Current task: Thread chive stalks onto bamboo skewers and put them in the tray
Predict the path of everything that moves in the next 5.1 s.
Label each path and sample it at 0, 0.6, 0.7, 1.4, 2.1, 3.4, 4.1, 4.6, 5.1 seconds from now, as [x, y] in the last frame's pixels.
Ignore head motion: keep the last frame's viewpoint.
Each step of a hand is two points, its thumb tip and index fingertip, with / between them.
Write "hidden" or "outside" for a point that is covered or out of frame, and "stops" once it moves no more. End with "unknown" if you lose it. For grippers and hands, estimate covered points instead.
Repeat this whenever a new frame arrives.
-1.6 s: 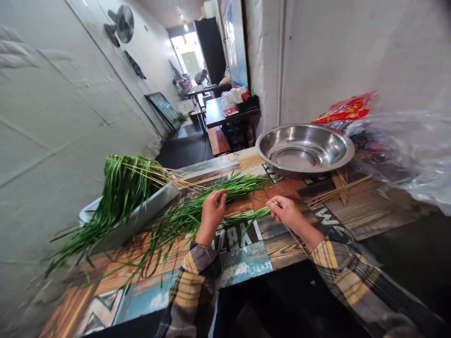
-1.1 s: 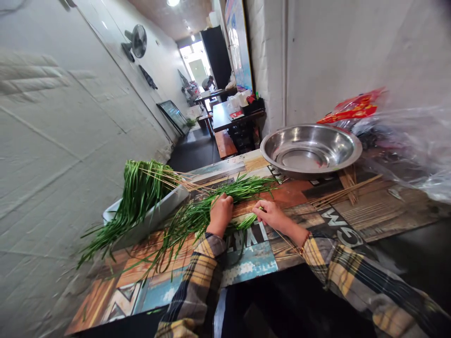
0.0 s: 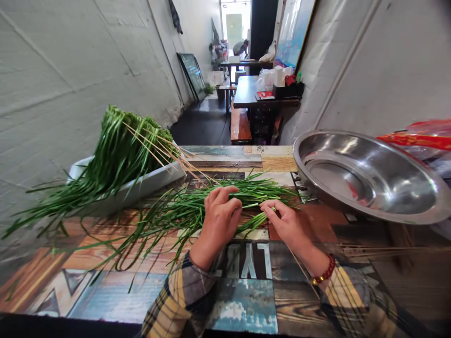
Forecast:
bamboo skewer with threaded chives: [258, 221] [259, 225] [258, 226] stops
left hand: [239, 207]/[241, 210] [253, 211]/[255, 215] [251, 210]/[252, 215] [252, 212]/[256, 216] [255, 213]/[257, 218] [241, 212]/[243, 211] [250, 211]/[256, 210] [250, 212]/[253, 216] [251, 213]/[254, 217]
right hand: [265, 207]/[262, 211] [262, 217]/[257, 217] [261, 218]/[255, 218] [262, 219]/[254, 214] [259, 221]/[258, 207] [257, 219]/[256, 219] stops

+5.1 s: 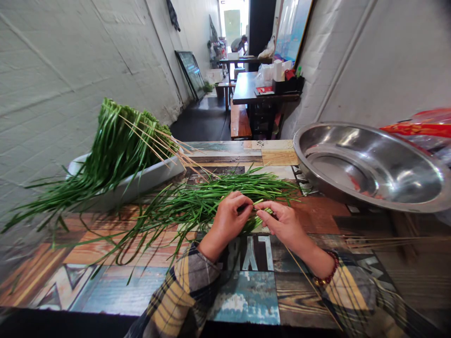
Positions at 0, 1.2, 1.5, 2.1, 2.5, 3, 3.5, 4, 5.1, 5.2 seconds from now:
left hand: [251, 205]/[254, 210] [245, 200]/[251, 200] [245, 206]/[248, 208] [244, 202]/[250, 200] [250, 202]/[254, 204] [250, 204]/[252, 207] [251, 207]/[253, 209] [252, 208]/[260, 211] [242, 201]/[244, 201] [243, 201]/[247, 198]
right hand: [258, 211]/[254, 210] [257, 213]/[258, 209] [256, 217]/[255, 213] [260, 209]/[257, 206] [259, 209]/[254, 206] [258, 211]/[253, 207] [258, 210]/[258, 197] [260, 209]/[262, 205] [258, 211]/[258, 206] [258, 211]/[258, 207]

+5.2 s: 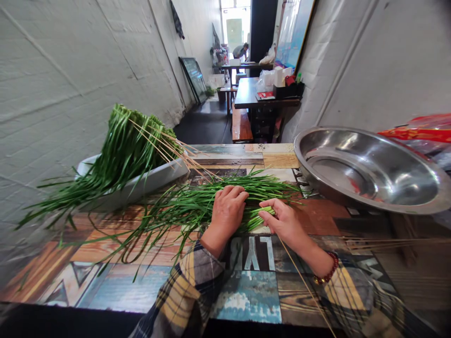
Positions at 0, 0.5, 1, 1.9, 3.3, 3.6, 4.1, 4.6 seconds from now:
left hand: [246, 202]/[249, 199] [244, 200]/[249, 198] [252, 202]/[255, 206] [253, 204]/[255, 207] [254, 204]/[259, 206] [255, 205]/[259, 207] [254, 206]/[260, 209] [255, 208]/[259, 212]

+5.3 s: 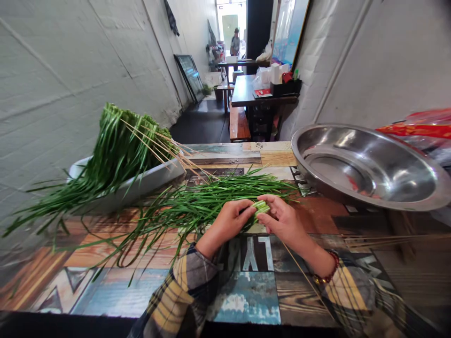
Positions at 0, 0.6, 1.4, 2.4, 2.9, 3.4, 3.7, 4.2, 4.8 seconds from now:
bamboo skewer with threaded chives: [259, 209] [255, 205] [263, 215] [257, 220] stops
left hand: [256, 208]/[256, 218] [253, 201]/[250, 215] [262, 212]/[259, 213] [247, 203]/[247, 205] [243, 200]/[249, 200] [254, 202]/[257, 205] stops
right hand: [258, 213]/[258, 202] [261, 214]/[259, 227] [260, 207]/[259, 214] [262, 206]/[261, 214] [262, 206]/[259, 212] [262, 209]/[254, 207] [262, 210]/[253, 207] [262, 210]/[253, 206] [262, 210]/[258, 196]

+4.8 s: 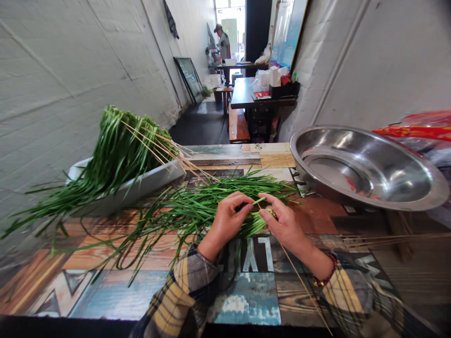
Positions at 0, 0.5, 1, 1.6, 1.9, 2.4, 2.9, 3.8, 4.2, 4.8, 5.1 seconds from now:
bamboo skewer with threaded chives: [256, 222] [258, 220] [260, 209] [253, 203] [259, 206] [258, 214] [261, 207] [287, 207] [269, 210] [246, 236] [246, 235]
left hand: [254, 204]/[256, 208] [257, 209]/[259, 215] [254, 204]/[256, 208] [249, 198]/[243, 211] [256, 204]/[246, 217] [257, 208]/[256, 213] [235, 200]/[235, 206] [271, 226]/[281, 181] [227, 219]/[244, 197] [197, 257]/[215, 218] [243, 195]/[241, 189]
right hand: [261, 210]/[257, 197] [261, 209]/[262, 207] [276, 198]/[264, 200] [261, 215]/[256, 225] [261, 214]/[257, 227] [264, 203]/[259, 207] [278, 194]/[274, 199] [306, 192]/[295, 195] [283, 203]/[278, 208] [259, 222]/[257, 223] [260, 220]/[255, 222]

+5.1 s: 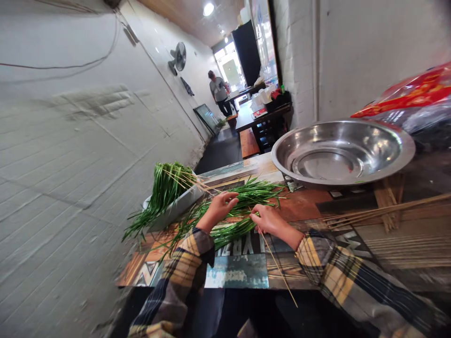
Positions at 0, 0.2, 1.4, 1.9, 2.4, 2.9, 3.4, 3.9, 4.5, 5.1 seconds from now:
pile of loose green chives: [241, 198] [242, 196] [236, 201] [238, 197] [224, 207] [229, 204] [216, 206] stops
left hand: [236, 198]/[238, 195] [250, 200]/[249, 187] [232, 206]/[236, 195] [231, 200]/[236, 188] [233, 230]/[238, 220] [229, 204]/[234, 196] [229, 220]/[233, 208] [211, 219]/[215, 216] [229, 200]/[232, 197] [190, 195]/[193, 193]

